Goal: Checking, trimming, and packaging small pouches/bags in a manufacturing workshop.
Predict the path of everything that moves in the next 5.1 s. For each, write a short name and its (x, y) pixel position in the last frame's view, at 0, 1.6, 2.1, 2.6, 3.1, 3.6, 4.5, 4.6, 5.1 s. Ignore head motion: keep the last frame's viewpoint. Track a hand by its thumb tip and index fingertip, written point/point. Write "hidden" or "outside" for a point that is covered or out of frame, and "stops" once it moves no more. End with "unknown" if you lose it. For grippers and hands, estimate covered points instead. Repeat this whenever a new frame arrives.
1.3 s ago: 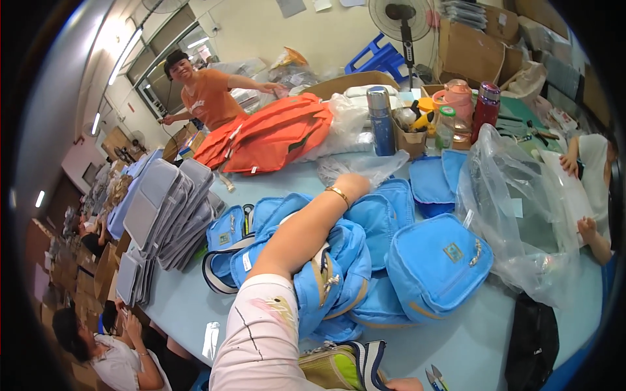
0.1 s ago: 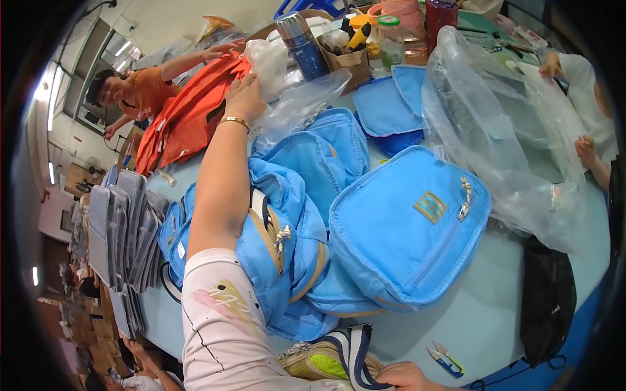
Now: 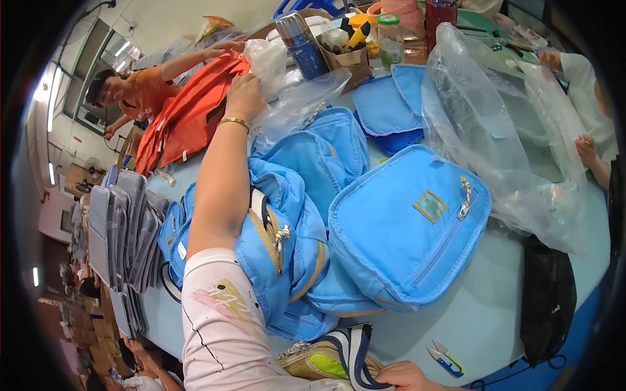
olive green pouch with striped strap: (328, 364) (334, 373) (335, 387) (335, 381) outside outside outside stops
clear plastic bag of white strips: (266, 66) (89, 315) (163, 371) (215, 373) (226, 379) (250, 383) (206, 357) (205, 361) (213, 353)
right hand: outside/(374, 385) (378, 357)/(379, 357) (386, 383)/(386, 380) (390, 370)/(384, 368) (353, 389)/(359, 380) (340, 388)/(335, 388) (305, 388)/(299, 390) (301, 387)/(295, 389) (301, 384)/(299, 386)

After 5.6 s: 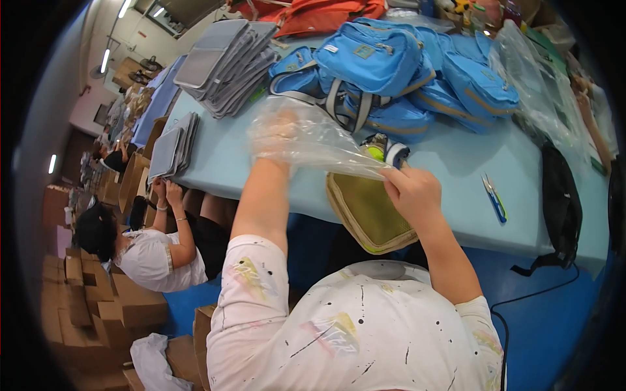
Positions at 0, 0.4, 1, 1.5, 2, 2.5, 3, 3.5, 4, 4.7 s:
olive green pouch with striped strap: (372, 205) (372, 205) (372, 205) (372, 205) (372, 205) (393, 203) (410, 231) (404, 260) (403, 269) (390, 262)
clear plastic bag of white strips: (308, 139) (306, 138) (308, 142) (309, 157) (330, 156) (341, 136) (350, 159) stops
white serrated plastic strip: hidden hidden hidden hidden (312, 238) (305, 187) (302, 164) (382, 271) (392, 280) (383, 295)
left hand: (302, 121)/(298, 114) (312, 115)/(306, 111) (313, 124)/(307, 122) (344, 163)/(342, 154) (329, 213)/(338, 202) (313, 148)/(314, 137) (300, 169)/(304, 161) (384, 274)/(396, 261) (391, 283)/(387, 274) (394, 285)/(404, 275)
right hand: (389, 179)/(388, 177) (401, 174)/(398, 169) (391, 173)/(391, 169) (406, 154)/(406, 149) (416, 150)/(416, 146) (435, 167)/(433, 148) (481, 194)/(475, 183) (434, 285)/(430, 272) (430, 249)/(424, 243) (404, 274)/(409, 258)

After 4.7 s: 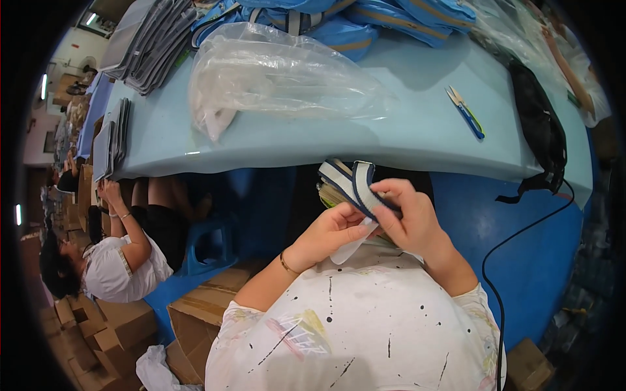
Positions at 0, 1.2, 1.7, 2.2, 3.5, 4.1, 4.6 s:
olive green pouch with striped strap: (354, 200) (270, 229) (330, 196) (342, 216) (349, 203) (320, 199) (334, 191)
white serrated plastic strip: (354, 241) (432, 184) (379, 245) (416, 243) (414, 221) (395, 222) (349, 204)
left hand: (366, 227)/(375, 213) (254, 221)/(280, 193) (347, 225)/(354, 217) (371, 260)/(372, 253) (335, 211)/(345, 210) (292, 173)/(305, 176) (326, 197)/(334, 195)
right hand: (374, 210)/(377, 189) (438, 174)/(436, 158) (370, 237)/(365, 231) (402, 219)/(401, 216) (416, 209)/(404, 219) (388, 238)/(385, 213) (345, 222)/(344, 195)

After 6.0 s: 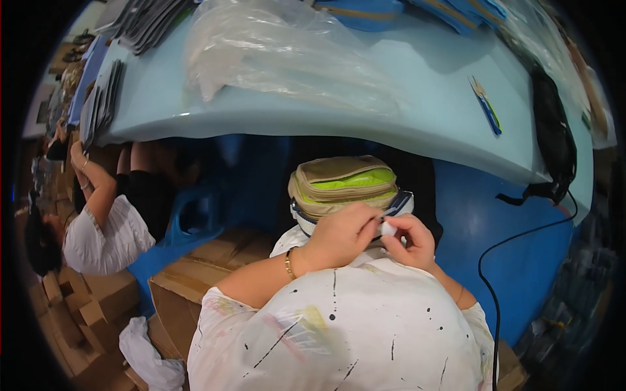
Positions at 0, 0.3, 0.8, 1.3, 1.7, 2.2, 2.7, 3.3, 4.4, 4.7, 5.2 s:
white serrated plastic strip: (385, 229) (374, 246) (382, 238) (384, 235) (381, 223) (384, 224) (383, 225) (385, 227) (381, 235) (378, 235) (372, 231)
left hand: (376, 225)/(377, 217) (366, 223)/(370, 216) (368, 241)/(381, 230) (374, 235)/(381, 225) (371, 228)/(382, 214) (368, 231)/(387, 216) (371, 234)/(387, 224) (369, 236)/(382, 228) (372, 237)/(378, 232) (369, 237)/(378, 224) (361, 239)/(369, 227)
right hand: (382, 242)/(387, 223) (374, 255)/(372, 243) (378, 254)/(380, 243) (386, 244)/(385, 237) (386, 229)/(381, 227) (384, 226)/(377, 226) (383, 228)/(374, 225) (386, 227)/(389, 224) (388, 227)/(384, 222) (385, 227)/(386, 220) (383, 226)/(381, 221)

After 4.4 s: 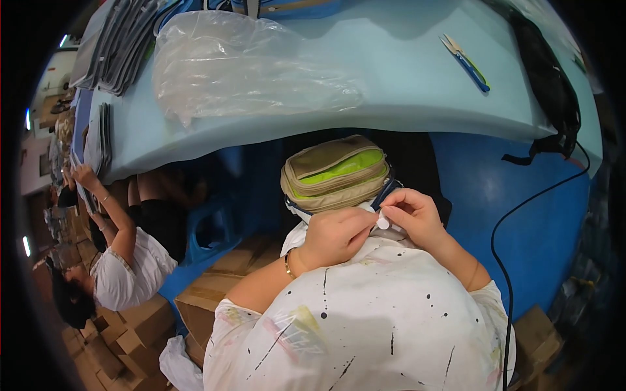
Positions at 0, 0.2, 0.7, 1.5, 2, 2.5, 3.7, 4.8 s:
white serrated plastic strip: (380, 221) (376, 222) (370, 218) (365, 216) (360, 222) (369, 210) (351, 205) (339, 188)
left hand: (371, 225)/(375, 219) (366, 226)/(373, 211) (360, 229)/(366, 215) (351, 229)/(359, 217) (359, 233)/(358, 222) (364, 235)/(362, 224) (350, 229)/(342, 210) (336, 213)/(330, 196)
right hand: (386, 212)/(382, 208) (383, 212)/(382, 205) (380, 212)/(377, 207) (372, 208)/(370, 203) (367, 212)/(364, 209) (376, 193)/(373, 188) (357, 212)/(353, 201) (338, 188)/(340, 177)

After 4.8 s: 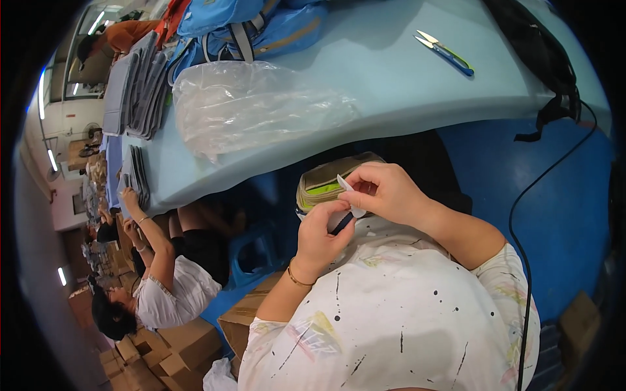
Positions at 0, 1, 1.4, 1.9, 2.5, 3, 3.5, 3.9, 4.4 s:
olive green pouch with striped strap: (337, 182) (335, 186) (325, 186) (324, 184) (300, 223) (290, 213) (294, 199) (298, 198) (333, 194)
white serrated plastic strip: (350, 197) (329, 237) (326, 231) (324, 230) hidden hidden hidden hidden hidden
left hand: (353, 221)/(344, 206) (322, 243)/(327, 216) (321, 238)/(331, 222) (288, 189)/(281, 183) (282, 264)/(274, 239) (272, 257)/(262, 231) (280, 239)/(267, 207) (282, 239)/(269, 206) (308, 234)/(302, 204)
right hand: (348, 198)/(350, 188) (391, 193)/(388, 183) (379, 203)/(367, 185) (375, 197)/(370, 188) (363, 210)/(361, 207) (364, 211)/(361, 210) (375, 201)/(374, 198) (381, 196)/(380, 195) (381, 170)/(368, 136)

